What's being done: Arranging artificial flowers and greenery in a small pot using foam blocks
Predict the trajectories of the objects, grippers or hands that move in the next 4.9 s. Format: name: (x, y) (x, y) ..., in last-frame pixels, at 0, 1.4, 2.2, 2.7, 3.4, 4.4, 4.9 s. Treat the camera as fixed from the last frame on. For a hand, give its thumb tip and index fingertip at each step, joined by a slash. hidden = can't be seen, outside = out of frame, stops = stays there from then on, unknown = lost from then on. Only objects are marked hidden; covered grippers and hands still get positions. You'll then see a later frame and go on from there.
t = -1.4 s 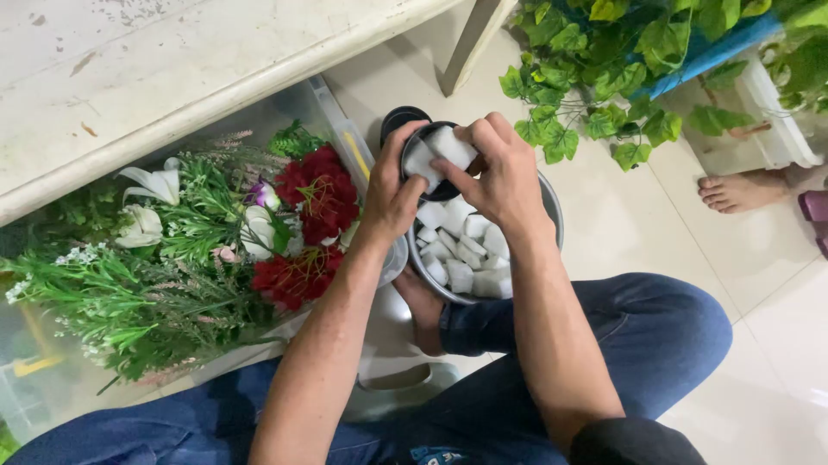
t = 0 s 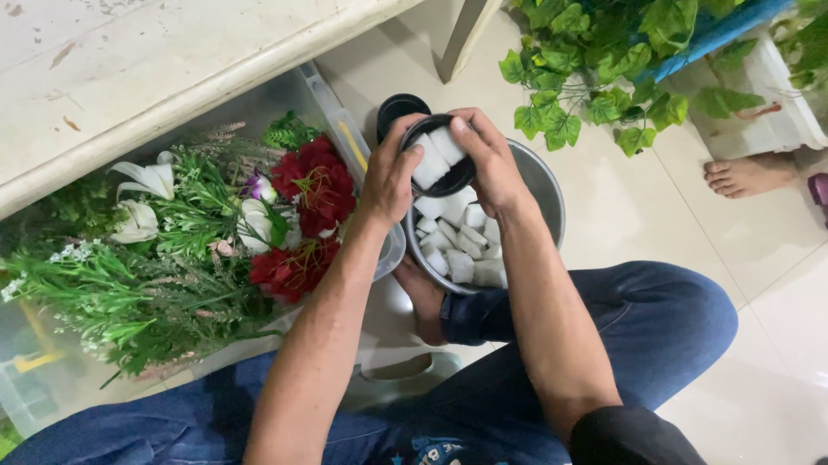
small black plastic pot: (437, 156) (421, 140) (415, 142) (412, 140) (414, 143) (411, 142) (420, 145)
white foam block: (448, 145) (427, 125) (408, 122) (405, 120) (405, 124) (403, 125) (411, 127)
white foam block: (428, 165) (413, 151) (414, 153) (409, 152) (409, 155) (408, 157) (416, 160)
white foam block: hidden (471, 168) (459, 137) (439, 139) (439, 145) (431, 137) (437, 146)
left hand: (421, 148)/(430, 120) (415, 143)/(402, 105) (404, 128)/(392, 103) (401, 129)/(388, 101) (399, 127)/(392, 105) (395, 125)/(390, 108) (407, 128)/(399, 108)
right hand: (456, 119)/(445, 120) (468, 191)/(473, 176) (445, 140)/(460, 115) (433, 130)/(436, 115) (437, 134)/(429, 123) (428, 148)/(428, 124) (441, 131)/(437, 132)

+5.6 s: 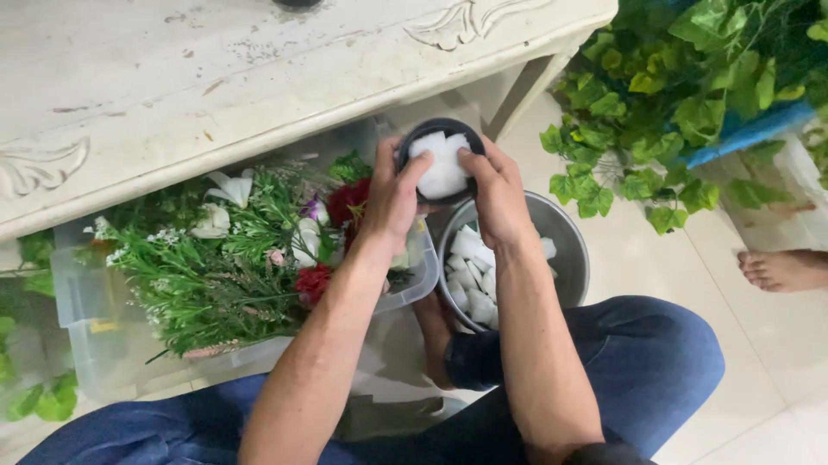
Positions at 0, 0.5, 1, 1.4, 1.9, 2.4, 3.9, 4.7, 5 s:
small black plastic pot: (440, 161) (335, 171) (235, 197) (221, 169) (253, 183) (272, 200) (244, 186) (263, 199) (262, 199)
white foam block: (432, 145) (321, 144) (213, 165) (205, 138) (241, 154) (257, 171) (236, 158) (246, 171) (246, 174)
white foam block: (433, 180) (316, 192) (218, 218) (205, 190) (237, 199) (258, 213) (226, 204) (246, 217) (244, 215)
white foam block: (455, 161) (352, 183) (258, 203) (245, 175) (274, 188) (291, 203) (269, 193) (282, 204) (282, 205)
left hand: (431, 148)/(417, 140) (319, 158)/(310, 145) (207, 186)/(214, 160) (189, 161)/(200, 130) (229, 164)/(236, 141) (269, 188)/(259, 159) (239, 175)/(237, 153) (245, 182)/(253, 169) (284, 272)/(238, 152)
right hand: (463, 152)/(455, 134) (359, 146)/(328, 125) (228, 183)/(213, 135) (231, 179)/(223, 126) (251, 193)/(239, 137) (295, 171)/(272, 165) (248, 211)/(247, 143) (278, 165)/(259, 154) (288, 168)/(268, 159)

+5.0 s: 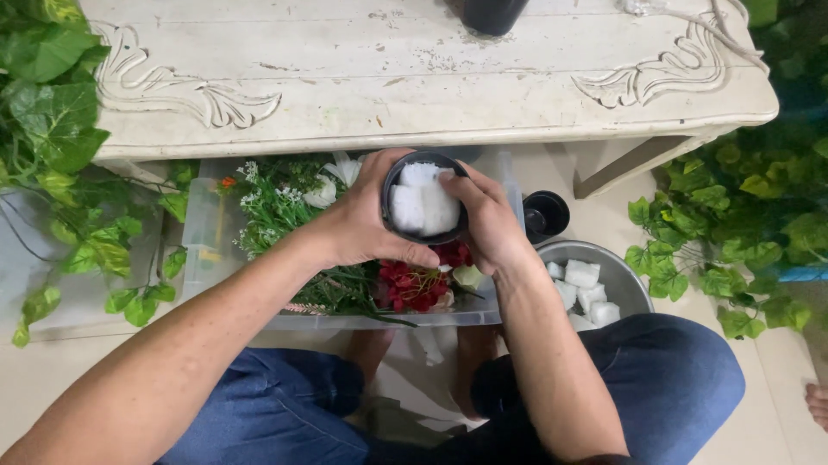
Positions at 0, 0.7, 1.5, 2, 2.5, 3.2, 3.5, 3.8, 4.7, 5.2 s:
small black plastic pot: (426, 198) (357, 124) (335, 127) (331, 125) (336, 129) (372, 155) (392, 175) (395, 183) (397, 190) (398, 191)
white foam block: (420, 174) (344, 105) (320, 110) (315, 105) (322, 111) (358, 129) hidden hidden hidden hidden
white foam block: (406, 207) (339, 143) (319, 145) (311, 139) (317, 138) (347, 162) (371, 178) (373, 187) (376, 185) (373, 169)
white foam block: (440, 207) (377, 131) (354, 134) (349, 130) (353, 132) (390, 160) (410, 176) (412, 183) (416, 186) (411, 171)
red artificial hydrangea head: (453, 254) (438, 231) (433, 244) (434, 235) (411, 197) (360, 65) (376, 91) (383, 101) (388, 115) (382, 105)
left hand: (444, 261)/(420, 156) (386, 188)/(338, 99) (367, 193)/(316, 99) (365, 189)/(305, 84) (367, 185)/(317, 97) (384, 215)/(385, 107) (401, 231)/(411, 167) (402, 236)/(414, 162) (410, 228)/(418, 187) (403, 207)/(418, 163)
right hand: (448, 178)/(431, 167) (453, 211)/(458, 201) (440, 230)/(437, 227) (450, 243)/(452, 223) (442, 218)/(429, 180) (398, 118)/(412, 55) (422, 141)/(423, 91) (427, 148)/(427, 100) (443, 173)/(417, 146) (424, 162)/(413, 146)

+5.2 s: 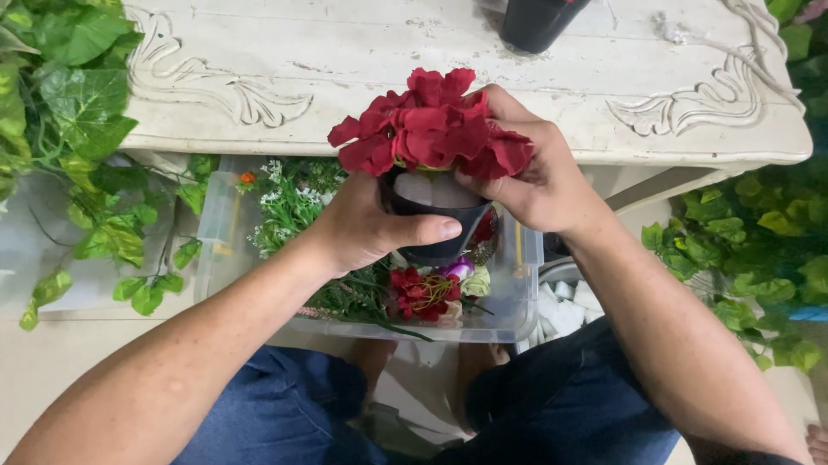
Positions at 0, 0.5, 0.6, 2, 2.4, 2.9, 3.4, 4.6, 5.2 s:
small black plastic pot: (437, 213) (433, 213) (433, 213) (404, 165) (421, 176) (420, 170) (406, 180) (430, 177) (429, 175)
white foam block: (414, 189) hidden hidden hidden hidden hidden hidden (439, 201) (438, 199)
white foam block: (453, 194) hidden hidden hidden hidden hidden hidden (411, 170) (409, 168)
red artificial hydrangea head: (431, 127) (419, 126) (419, 125) (398, 102) (413, 113) (408, 123) (420, 124) (439, 89) (439, 92)
left hand: (443, 231)/(459, 186) (455, 219)/(456, 167) (454, 218)/(454, 166) (425, 190)/(376, 127) (443, 201)/(443, 163) (455, 208)/(448, 149) (437, 210)/(408, 147) (450, 244)/(415, 143) (452, 242)/(412, 142)
right hand: (464, 185)/(456, 168) (460, 166)/(437, 169) (463, 166)/(440, 168) (468, 154)/(462, 79) (470, 140)/(472, 74) (446, 203)/(437, 117) (445, 197)/(449, 173) (450, 139)/(446, 119) (450, 143)/(445, 123)

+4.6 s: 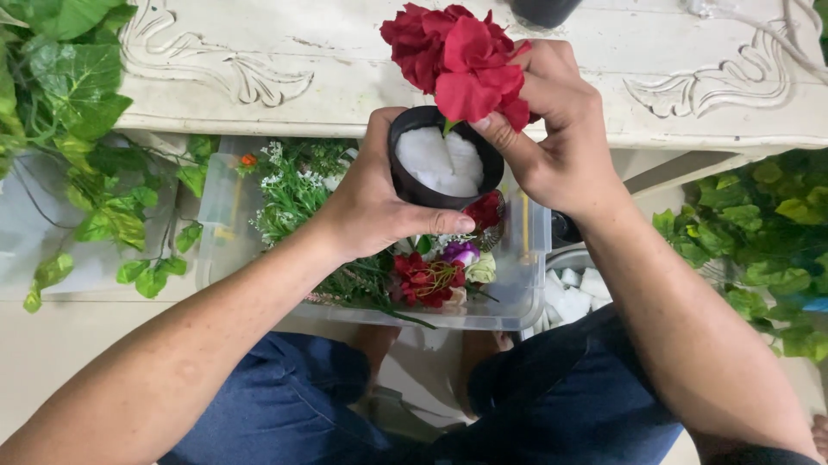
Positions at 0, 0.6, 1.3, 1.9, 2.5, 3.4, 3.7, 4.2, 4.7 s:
small black plastic pot: (444, 160) (443, 158) (446, 160) (446, 170) (450, 179) (439, 163) (433, 166) stops
white foam block: (453, 186) (452, 183) (455, 187) (431, 199) (450, 207) (432, 186) (433, 180) hidden hidden
red artificial hydrangea head: (457, 65) (457, 67) (454, 71) (460, 72) (451, 75) (463, 90) (447, 99) (452, 97) (450, 92)
left hand: (464, 231)/(428, 124) (466, 229)/(425, 123) (464, 231)/(429, 123) (433, 229)/(438, 132) (454, 241)/(438, 123) (441, 226)/(430, 109) (443, 219)/(433, 110) (446, 214)/(438, 104) (451, 196)/(436, 134)
right hand: (466, 120)/(463, 98) (467, 124)/(463, 102) (458, 136)/(463, 98) (468, 135)/(474, 106) (469, 140)/(465, 119) (472, 154)/(480, 145) (476, 156)/(474, 149) (488, 159)/(491, 162) (471, 158)/(466, 134)

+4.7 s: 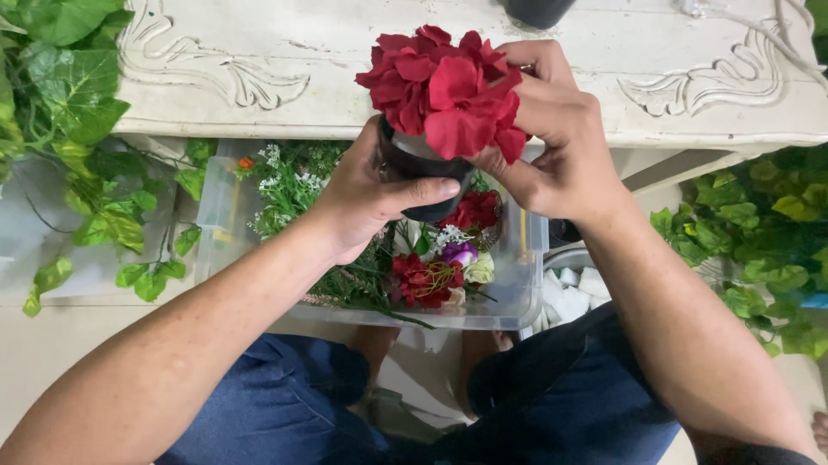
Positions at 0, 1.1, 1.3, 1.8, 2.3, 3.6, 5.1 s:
red artificial hydrangea head: (442, 93) (442, 113) (433, 110) (422, 108) (392, 105) (388, 133) (394, 138)
gold filigree butterfly decoration: hidden hidden hidden hidden hidden (559, 218) (506, 202)
left hand: (445, 197)/(430, 136) (450, 191)/(438, 129) (446, 187)/(434, 124) (437, 185)/(431, 117) (401, 170)/(379, 94) (395, 174)/(375, 110) (394, 169)/(371, 112)
right hand: (465, 158)/(459, 135) (480, 190)/(470, 166) (477, 188)/(457, 143) (478, 172)/(494, 106) (481, 233)/(475, 233) (447, 229)/(450, 203) (486, 271)/(463, 246)

